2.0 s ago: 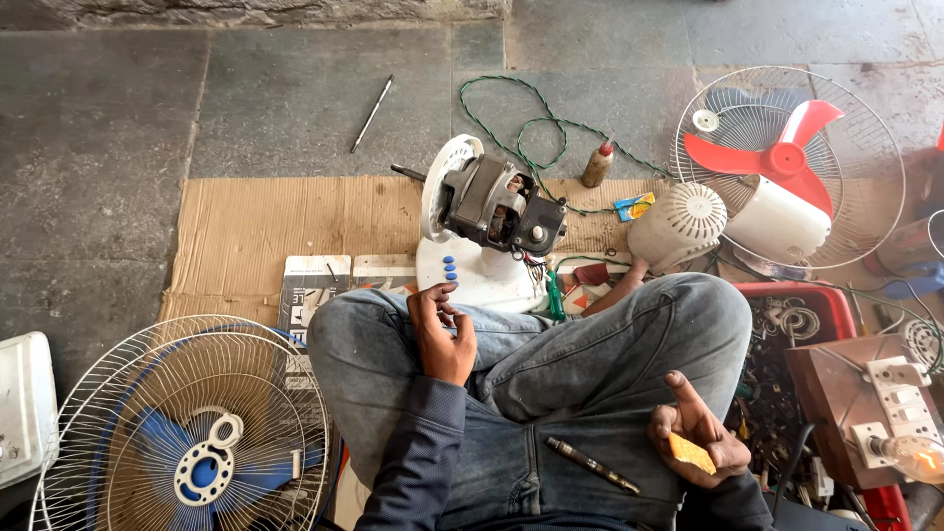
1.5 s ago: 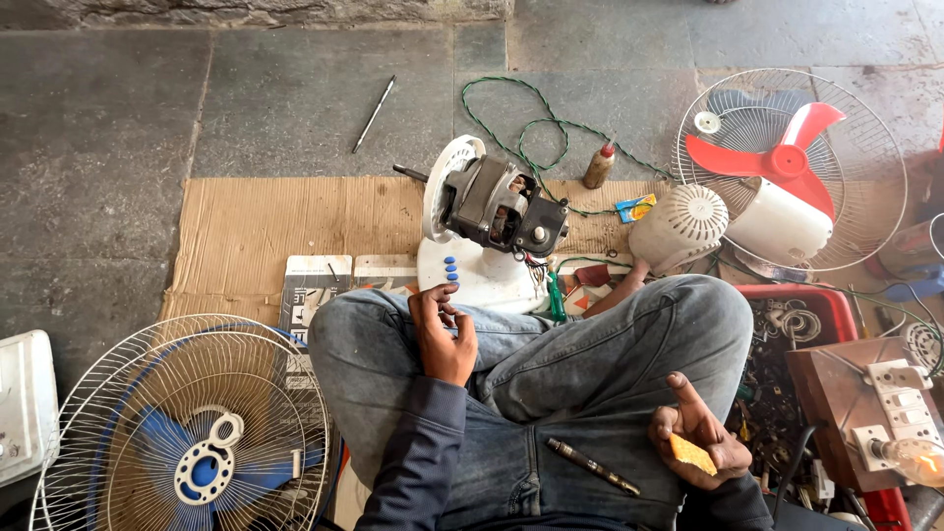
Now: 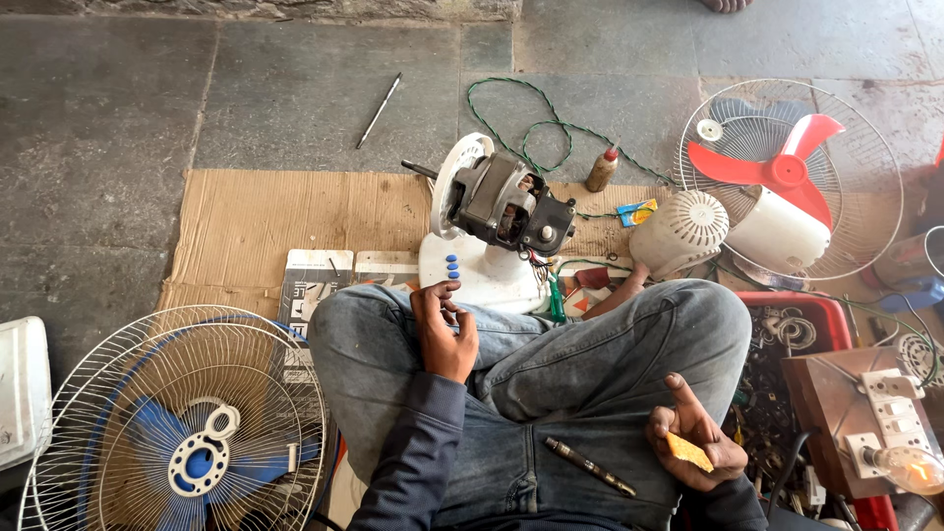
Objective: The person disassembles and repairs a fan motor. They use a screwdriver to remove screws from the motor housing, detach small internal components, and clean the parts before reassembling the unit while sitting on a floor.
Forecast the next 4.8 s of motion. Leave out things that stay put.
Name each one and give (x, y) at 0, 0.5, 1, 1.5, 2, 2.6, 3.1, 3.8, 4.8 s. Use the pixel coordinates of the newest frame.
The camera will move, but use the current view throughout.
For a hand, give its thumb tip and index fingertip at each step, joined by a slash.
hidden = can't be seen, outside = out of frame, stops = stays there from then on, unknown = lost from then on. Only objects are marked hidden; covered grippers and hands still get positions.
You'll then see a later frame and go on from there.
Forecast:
right hand: (712, 455)/(668, 380) (713, 455)/(669, 379) (714, 456)/(671, 379) (716, 459)/(671, 381) (717, 458)/(674, 379) (717, 457)/(673, 379) (715, 455)/(673, 379) (713, 449)/(670, 374) outside/(745, 451)

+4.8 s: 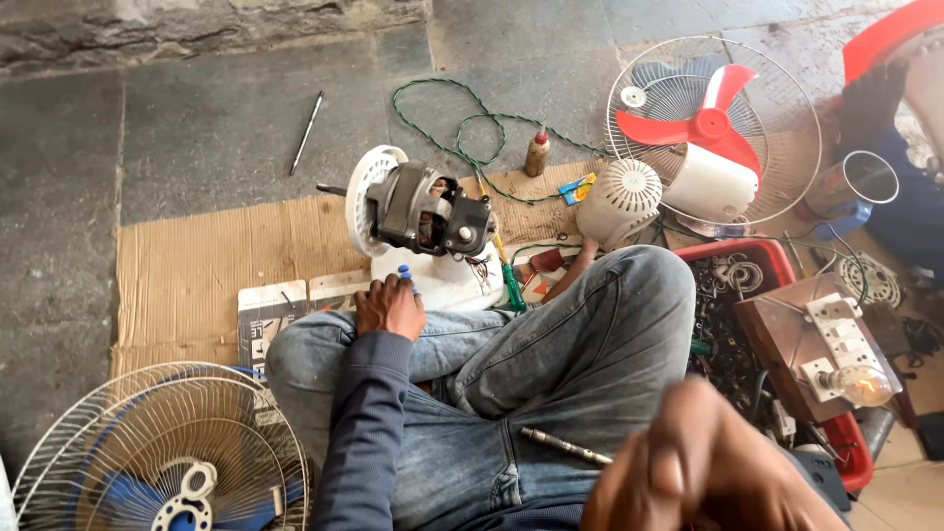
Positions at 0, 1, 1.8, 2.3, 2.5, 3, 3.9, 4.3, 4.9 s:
right hand: outside/(652, 395) (716, 462)/(691, 351) (684, 376)/(646, 311) (691, 367)/(651, 306) (689, 366)/(653, 306) (686, 365)/(650, 303) (683, 375)/(647, 310) (684, 368)/(644, 307) (681, 366)/(641, 305)

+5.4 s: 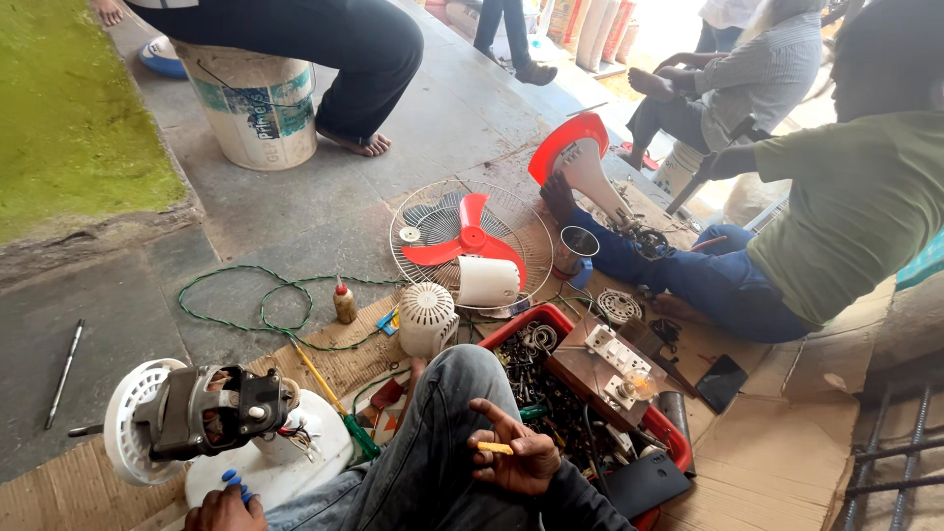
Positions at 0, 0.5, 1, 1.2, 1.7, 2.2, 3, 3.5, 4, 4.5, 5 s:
yellow biscuit: (496, 447) (495, 447) (494, 448) (496, 449) (497, 448) (498, 452) (499, 446) (520, 428) stops
left hand: (260, 496)/(236, 481) (261, 497)/(236, 480) (255, 504)/(233, 490) (251, 508)/(235, 491) (261, 504)/(241, 488) (259, 504)/(234, 485) (255, 497)/(236, 468) (259, 491)/(251, 478) (258, 495)/(254, 489) (257, 494)/(255, 493) (258, 492)/(238, 467)
right hand: (516, 441)/(472, 400) (518, 443)/(473, 401) (518, 446)/(473, 403) (518, 446)/(474, 403) (520, 447)/(478, 403) (520, 450)/(477, 406) (520, 446)/(479, 401) (541, 435)/(498, 393) stops

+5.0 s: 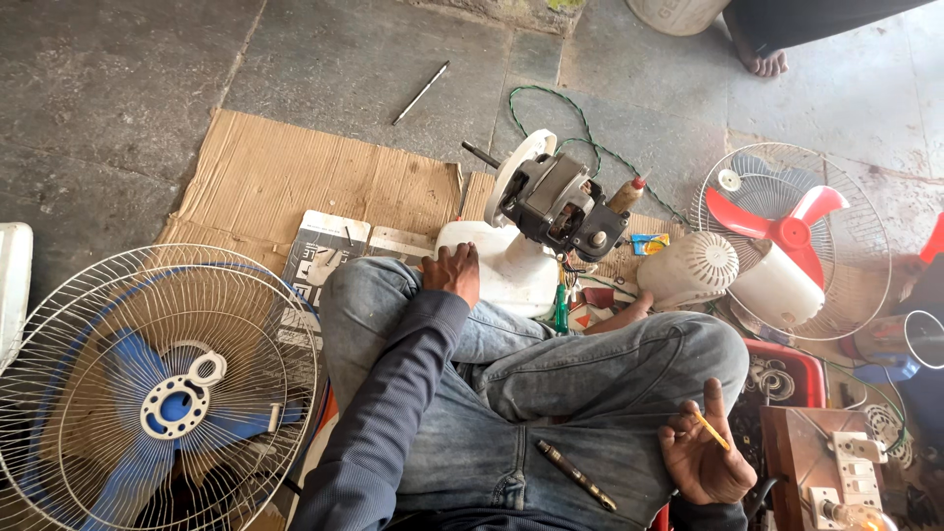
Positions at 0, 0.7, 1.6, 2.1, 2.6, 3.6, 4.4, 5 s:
yellow biscuit: (711, 429) (713, 430) (707, 376) hidden hidden hidden hidden hidden
right hand: (731, 456)/(711, 388) (732, 457)/(712, 389) (737, 409)/(720, 338) outside unknown

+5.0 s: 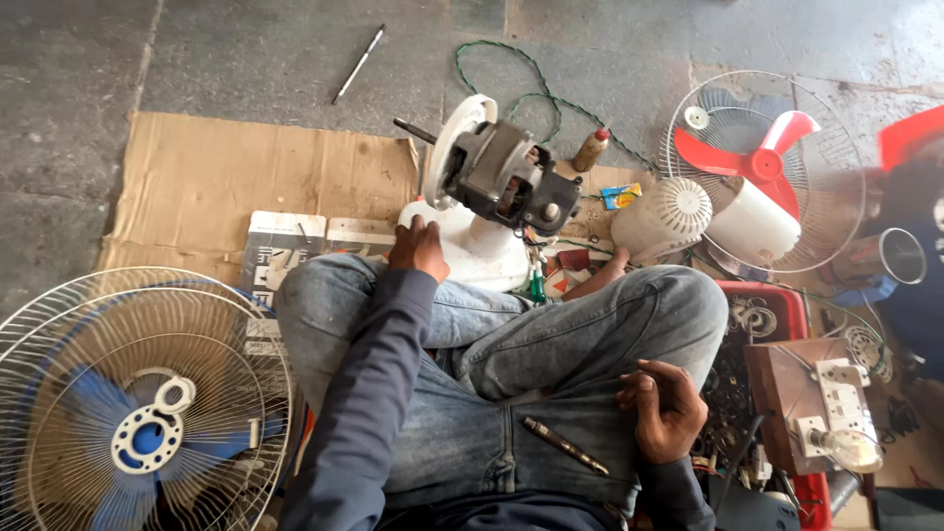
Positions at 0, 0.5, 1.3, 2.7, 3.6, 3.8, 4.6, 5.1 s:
yellow-handled screwdriver: hidden hidden hidden (625, 213) (528, 200) (523, 197) (517, 187) (508, 176)
left hand: (434, 254)/(433, 233) (445, 258)/(434, 233) (449, 260)/(436, 232) (369, 190)/(355, 157) (500, 231)/(504, 199) (499, 231)/(505, 200) (529, 227)/(527, 190) (514, 212)/(511, 198)
right hand: (647, 375)/(644, 362) (650, 376)/(648, 364) (616, 322)/(623, 310) (641, 245)/(632, 222) (523, 223)/(547, 163) (526, 220)/(539, 162) (580, 133)/(558, 151) (534, 161)/(529, 153)

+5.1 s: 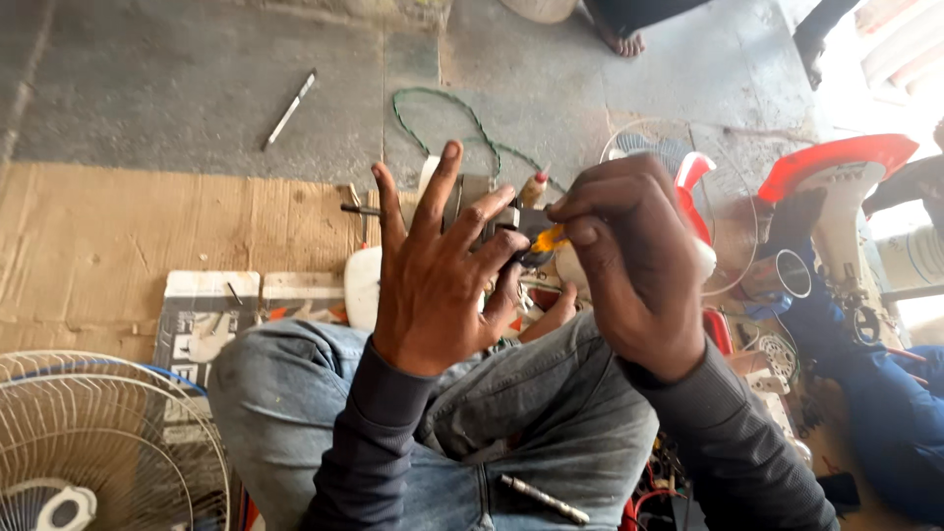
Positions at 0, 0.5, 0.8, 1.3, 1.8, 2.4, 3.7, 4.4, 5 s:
yellow-handled screwdriver: (549, 237) (546, 230) (540, 240) (541, 237) (632, 191) (602, 181) (576, 188) stops
right hand: (581, 223)/(568, 214) (553, 226)/(538, 175) (550, 235)/(530, 196) (565, 239)/(543, 194) (614, 206)/(654, 157) (595, 192)/(620, 132) (634, 118)/(609, 121) (678, 78)/(640, 108) (658, 88)/(625, 114)

